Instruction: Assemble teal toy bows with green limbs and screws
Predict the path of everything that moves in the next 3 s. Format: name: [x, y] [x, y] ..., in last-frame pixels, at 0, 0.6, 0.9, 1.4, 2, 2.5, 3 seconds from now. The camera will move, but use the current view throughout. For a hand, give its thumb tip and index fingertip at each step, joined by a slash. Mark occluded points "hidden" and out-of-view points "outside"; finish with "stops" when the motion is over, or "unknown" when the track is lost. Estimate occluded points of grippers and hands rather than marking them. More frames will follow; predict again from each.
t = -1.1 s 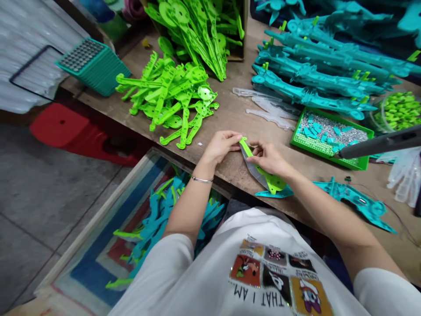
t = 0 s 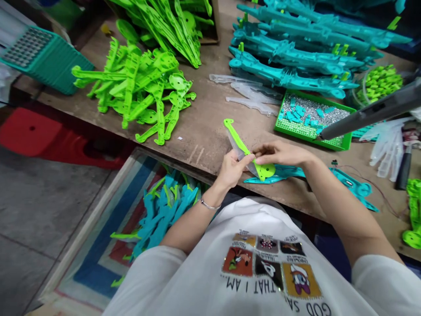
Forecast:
green bow limb cover with round hub: [245, 150] [250, 150] [251, 150] [254, 145] [254, 152] [259, 151] [258, 149]
left hand: [256, 155]/[251, 152] [259, 153]/[253, 153] [260, 154]/[253, 153] [274, 171]/[263, 162] [260, 146]/[251, 146] [263, 145]/[251, 143] [273, 184]/[277, 170]
right hand: [254, 162]/[250, 159] [265, 174]/[261, 168] [266, 174]/[264, 167] [265, 168]/[263, 165] [258, 163]/[267, 168] [277, 149]/[276, 145] [334, 116]/[355, 100]

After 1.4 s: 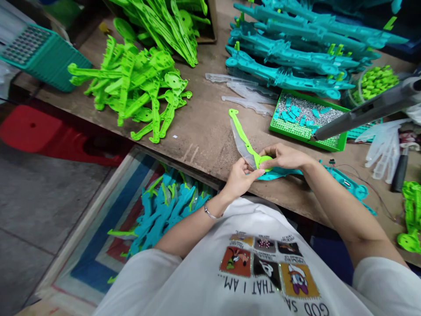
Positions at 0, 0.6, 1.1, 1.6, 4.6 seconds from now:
gray electric screwdriver: [365, 114] [365, 114] [365, 114] [370, 107] [359, 143]
left hand: [267, 170]/[258, 162] [253, 145]/[245, 146] [257, 145]/[246, 143] [266, 184]/[271, 170] [271, 179]/[274, 158]
right hand: [258, 168]/[257, 165] [251, 162]/[261, 168] [270, 149]/[270, 145] [326, 116]/[348, 100] [291, 142]/[298, 132]

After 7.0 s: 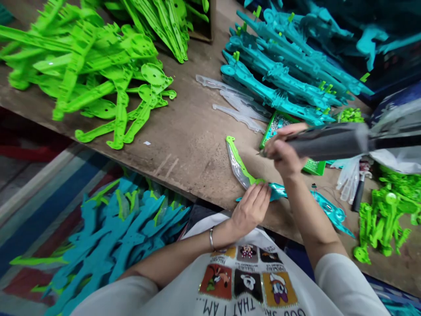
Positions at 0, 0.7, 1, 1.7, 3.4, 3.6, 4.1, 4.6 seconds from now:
gray electric screwdriver: [319, 143] [325, 133] [337, 133] [261, 109] [337, 136] stops
green bow limb half with open round hub: hidden hidden hidden hidden [371, 228] [371, 228] [371, 228] [360, 225]
thin red and black wire: [334, 190] [334, 190] hidden hidden hidden [309, 185] [328, 201] [328, 201]
left hand: [264, 201]/[271, 190] [265, 201]/[271, 192] [266, 201]/[270, 192] [266, 203]/[268, 196] [216, 185]/[230, 174] [253, 197]/[274, 192] [310, 192]/[306, 189] [311, 213]/[322, 214]
right hand: [286, 133]/[286, 130] [295, 128]/[298, 126] [299, 125]/[296, 127] [226, 111]/[233, 113] unknown

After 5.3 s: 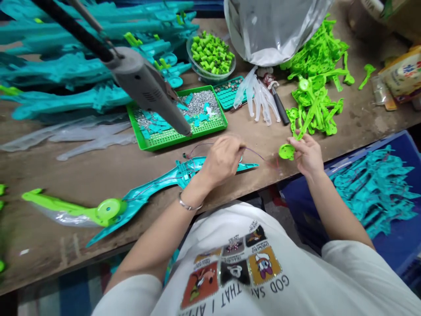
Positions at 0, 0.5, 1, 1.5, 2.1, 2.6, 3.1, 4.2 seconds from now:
green bow limb half with open round hub: [301, 133] [257, 140] [248, 139] [247, 150] [246, 145] [246, 145] [246, 145] [239, 161]
thin red and black wire: [247, 147] [192, 161] [194, 154] [190, 158] [180, 151] [225, 132] [218, 129] [202, 137]
left hand: [242, 152]/[245, 152] [225, 182]/[229, 174] [224, 172]/[228, 173] [225, 180]/[226, 180] [212, 165]/[215, 152] [239, 169]/[241, 172] [240, 160]/[242, 165] [246, 183]/[237, 164]
right hand: [288, 141]/[296, 133] [246, 152]/[253, 143] [235, 150]/[245, 141] [238, 159]/[255, 166] [236, 198]/[234, 193] [237, 164]/[232, 159] [241, 158]/[238, 142] [240, 156]/[238, 145]

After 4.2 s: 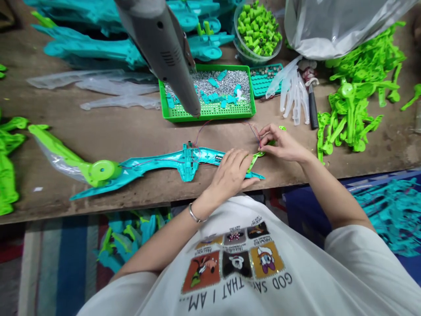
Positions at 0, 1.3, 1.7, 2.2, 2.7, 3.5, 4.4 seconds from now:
green bow limb half with open round hub: [259, 154] [261, 152] [260, 153] [260, 153] [264, 151] [268, 147] [267, 146]
thin red and black wire: [227, 120] [225, 120] [226, 121] [220, 121] [216, 124] stops
left hand: [259, 179]/[255, 157] [264, 180]/[263, 152] [264, 181]/[264, 152] [248, 146]/[256, 134] [262, 162]/[257, 155] [260, 161]/[259, 151] [257, 161]/[261, 156]
right hand: [261, 150]/[261, 138] [265, 147]/[263, 139] [255, 144]/[254, 136] [264, 143]/[266, 133] [267, 144]/[268, 131] [270, 152]/[269, 153] [271, 147]/[271, 146]

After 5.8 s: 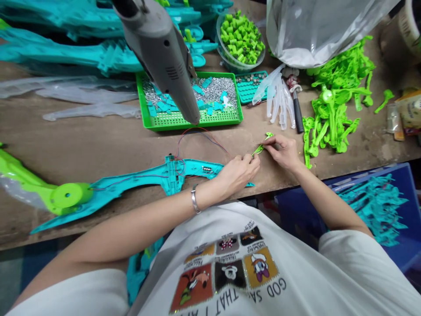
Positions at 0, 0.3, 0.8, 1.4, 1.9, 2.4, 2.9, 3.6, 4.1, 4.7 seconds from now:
thin red and black wire: [205, 133] [205, 134] [205, 134] [204, 134] [201, 133] [198, 135] [196, 140] [196, 143] [196, 143] [191, 149]
left hand: [249, 169]/[255, 167] [249, 169]/[254, 167] [249, 169]/[253, 168] [249, 169]/[254, 166] [246, 170]/[251, 149] [245, 170]/[242, 165] [240, 170]/[239, 167] [234, 164]/[233, 166] [236, 166]/[234, 169] [222, 168]/[222, 169]
right hand: [266, 145]/[263, 145] [266, 144]/[264, 144] [267, 148]/[264, 150] [267, 154]/[260, 146] [257, 165]/[255, 155] [251, 164]/[248, 164] [251, 165]/[245, 166] [250, 163]/[247, 166] [247, 164]/[242, 167] [246, 163]/[240, 166]

